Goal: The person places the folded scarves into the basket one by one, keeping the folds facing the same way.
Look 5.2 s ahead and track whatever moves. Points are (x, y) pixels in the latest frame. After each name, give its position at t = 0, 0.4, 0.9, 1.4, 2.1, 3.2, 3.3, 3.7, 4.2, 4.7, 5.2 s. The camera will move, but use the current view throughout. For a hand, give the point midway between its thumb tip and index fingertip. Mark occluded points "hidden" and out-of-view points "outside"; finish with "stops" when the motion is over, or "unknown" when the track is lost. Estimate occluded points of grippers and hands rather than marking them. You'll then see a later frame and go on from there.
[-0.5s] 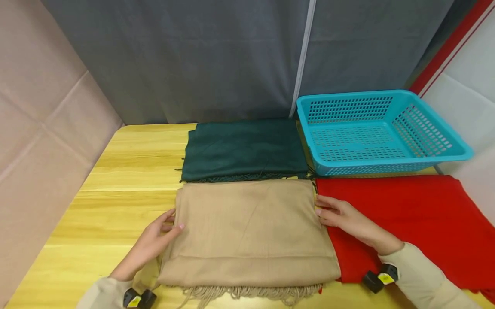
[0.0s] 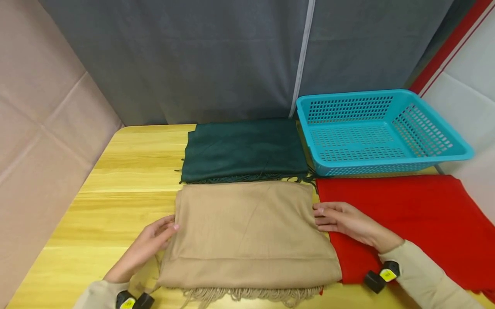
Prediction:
left hand: (174, 221) (175, 222) (178, 224) (181, 222) (182, 219) (185, 215) (185, 214) (185, 212) (187, 216) (184, 218) (181, 219)
right hand: (318, 211) (315, 213) (313, 229) (310, 226) (302, 224) (302, 217) (301, 217) (301, 219) (301, 216) (302, 213) (305, 210)

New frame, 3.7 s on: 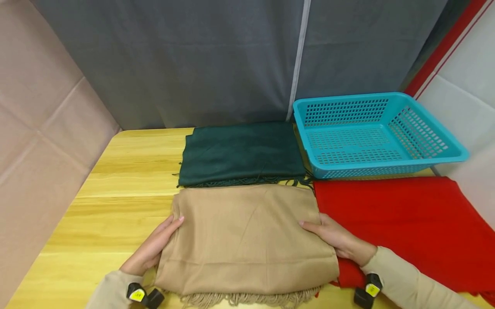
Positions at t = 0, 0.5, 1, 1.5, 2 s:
beige folded scarf: (246, 239) (246, 239) (246, 241) (249, 245) (256, 234)
right hand: (298, 222) (299, 219) (300, 215) (303, 213) (324, 205)

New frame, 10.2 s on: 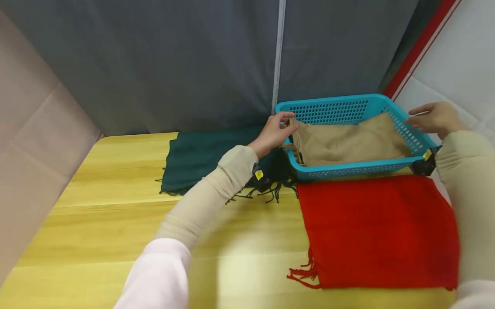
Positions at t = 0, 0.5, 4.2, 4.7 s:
left hand: (297, 119) (275, 127) (324, 232) (318, 228)

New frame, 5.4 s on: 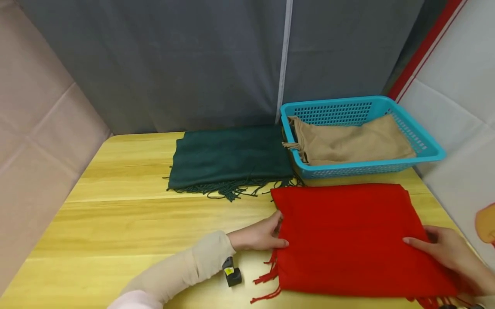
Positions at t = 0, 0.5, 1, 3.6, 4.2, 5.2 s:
red folded scarf: (355, 239) (339, 241) (323, 244) (320, 247) (322, 245) (322, 243)
left hand: (288, 236) (275, 237) (257, 241) (254, 231) (253, 229) (244, 216)
right hand: (415, 234) (400, 237) (382, 242) (383, 235) (387, 229) (401, 227)

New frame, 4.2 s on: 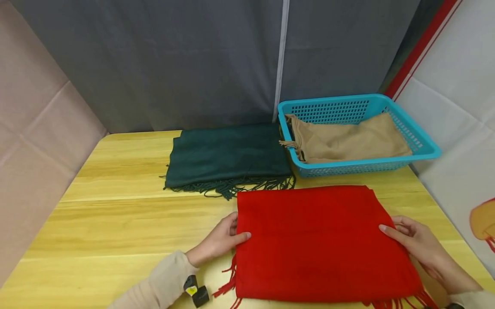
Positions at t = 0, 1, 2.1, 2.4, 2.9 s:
red folded scarf: (319, 243) (319, 241) (336, 219) (342, 206) hidden
left hand: (250, 228) (240, 215) (239, 196) (242, 181) unknown
right hand: (384, 227) (397, 225) (431, 195) (441, 179) unknown

